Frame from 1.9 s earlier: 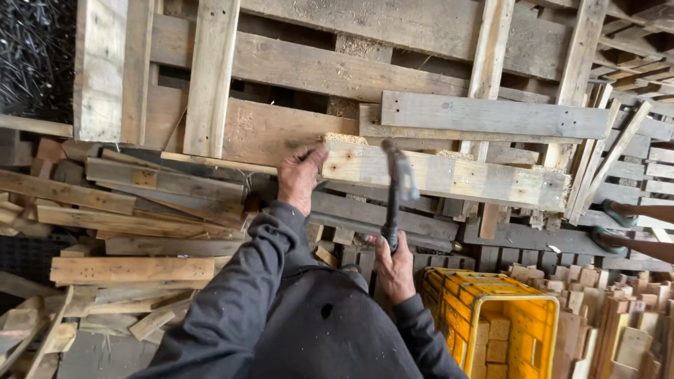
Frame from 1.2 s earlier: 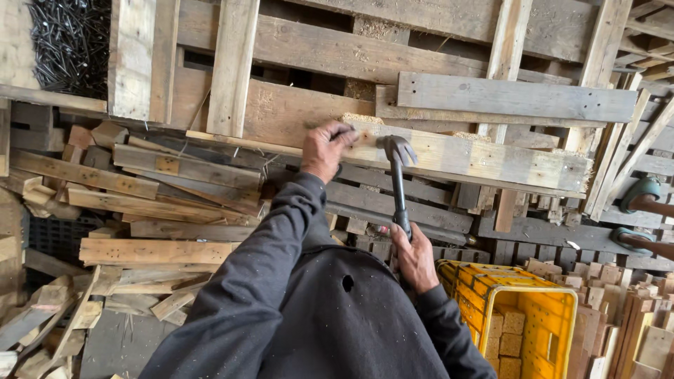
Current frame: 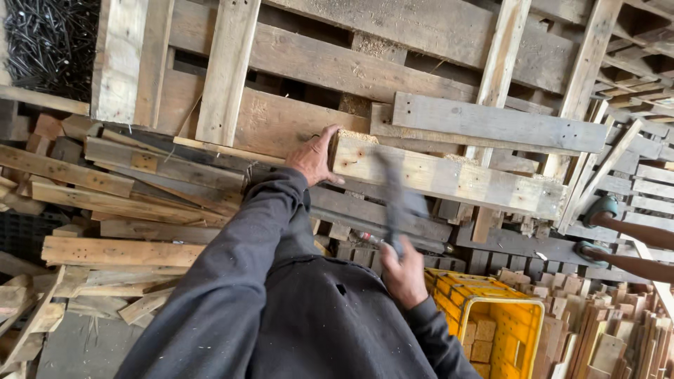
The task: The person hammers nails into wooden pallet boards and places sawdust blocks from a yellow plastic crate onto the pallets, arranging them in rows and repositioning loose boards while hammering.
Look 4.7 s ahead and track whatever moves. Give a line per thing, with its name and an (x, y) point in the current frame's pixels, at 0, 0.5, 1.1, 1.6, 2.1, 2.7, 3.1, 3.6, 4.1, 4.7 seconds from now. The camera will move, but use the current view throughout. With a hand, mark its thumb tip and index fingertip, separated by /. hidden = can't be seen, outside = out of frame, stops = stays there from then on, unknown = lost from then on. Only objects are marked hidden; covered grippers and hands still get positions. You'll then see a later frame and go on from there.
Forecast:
claw hammer: (394, 205) (387, 209) (385, 207) (370, 199) (408, 51) stops
pale plank with attached blocks: (448, 178) (446, 177) (446, 178) (450, 183) (450, 188) (421, 213) (435, 337) outside outside hidden
left hand: (345, 187)/(337, 124) (344, 186)/(339, 124) (345, 184)/(339, 118) (336, 195)/(333, 139) (343, 173)/(338, 149) (391, 199)/(366, 185) (406, 298)/(397, 285) outside (419, 349)/(416, 351) (386, 109)/(380, 101)
right hand: (383, 242)/(385, 243) (385, 228)/(390, 233) (387, 242)/(386, 247) (376, 234)/(380, 237) (421, 73)/(432, 54) (401, 233)/(388, 232) (386, 306)/(381, 288) outside outside (414, 140)/(409, 135)

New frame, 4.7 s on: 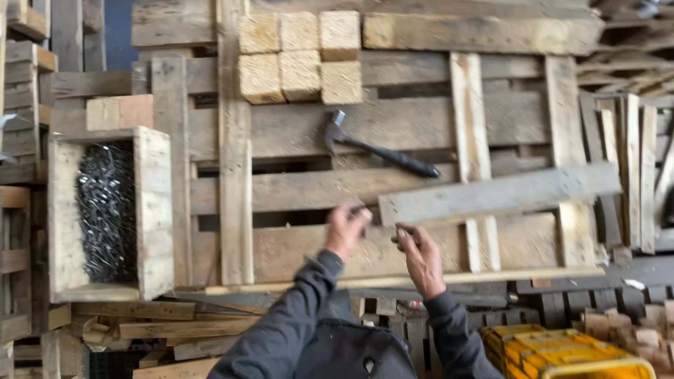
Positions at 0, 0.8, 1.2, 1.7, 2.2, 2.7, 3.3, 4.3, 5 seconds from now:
loose grey board: (500, 194) (500, 194) (500, 194) (500, 194) (500, 194) (492, 209) (490, 198) (473, 200) (473, 200)
sawdust block: (260, 77) (266, 81) (279, 111) (381, 268) (425, 253) (419, 257) stops
sawdust block: (300, 74) (305, 79) (324, 112) (425, 273) (465, 258) (459, 270) stops
sawdust block: (341, 81) (343, 75) (367, 110) (473, 277) (506, 256) (504, 266) (530, 261) (514, 261) (531, 270)
left hand: (370, 212)/(365, 203) (273, 86)/(262, 110) (280, 124)/(281, 128) (374, 277)/(355, 259) (427, 263)/(403, 255) (443, 241)/(431, 193) (476, 239)/(450, 188) (511, 258)/(488, 226) (493, 256)/(502, 242)
right hand: (403, 233)/(400, 225) (361, 59)/(365, 67) (392, 111)/(394, 106) (496, 278)/(495, 266) (522, 250)/(526, 242) (476, 284)/(532, 258) (505, 282)/(555, 261) (508, 311)/(514, 299) (494, 295)/(509, 291)

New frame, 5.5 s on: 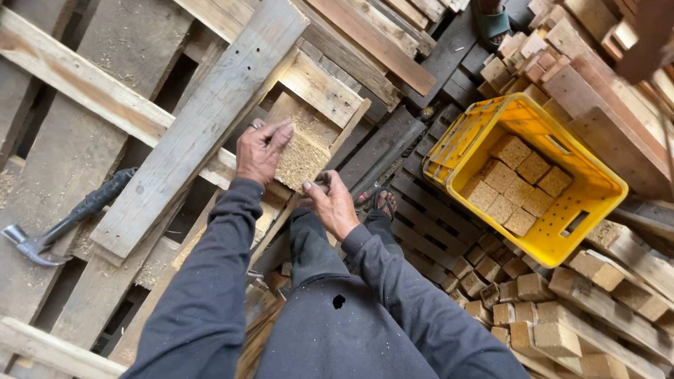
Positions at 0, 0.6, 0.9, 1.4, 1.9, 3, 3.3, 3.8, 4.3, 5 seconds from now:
sawdust block: (190, 253) (190, 253) (190, 253) (190, 253) (190, 253) (190, 253) (190, 253) (190, 253) (194, 242) (171, 290)
sawdust block: (263, 219) (263, 219) (263, 219) (263, 219) (263, 219) (263, 219) (252, 215) (233, 207) (236, 206) (217, 203)
sawdust block: (299, 159) (298, 164) (302, 147) (298, 120) (299, 132) (311, 132) (313, 126) (288, 121) stops
left hand: (296, 129)/(291, 123) (314, 184)/(305, 160) (300, 138)/(292, 129) (271, 129)/(275, 125) (278, 144)/(277, 136) (288, 130)/(289, 125) (291, 128)/(283, 126) (178, 247)/(185, 240) (252, 251)/(183, 225) (213, 289)/(153, 277)
right hand: (305, 182)/(310, 179) (316, 189)/(314, 187) (318, 169)/(321, 170) (327, 188)/(328, 152) (328, 121)/(329, 106) (334, 117)/(331, 105) (342, 111)/(345, 95) (233, 179)/(229, 176) (270, 224)/(222, 179) (250, 212)/(208, 159)

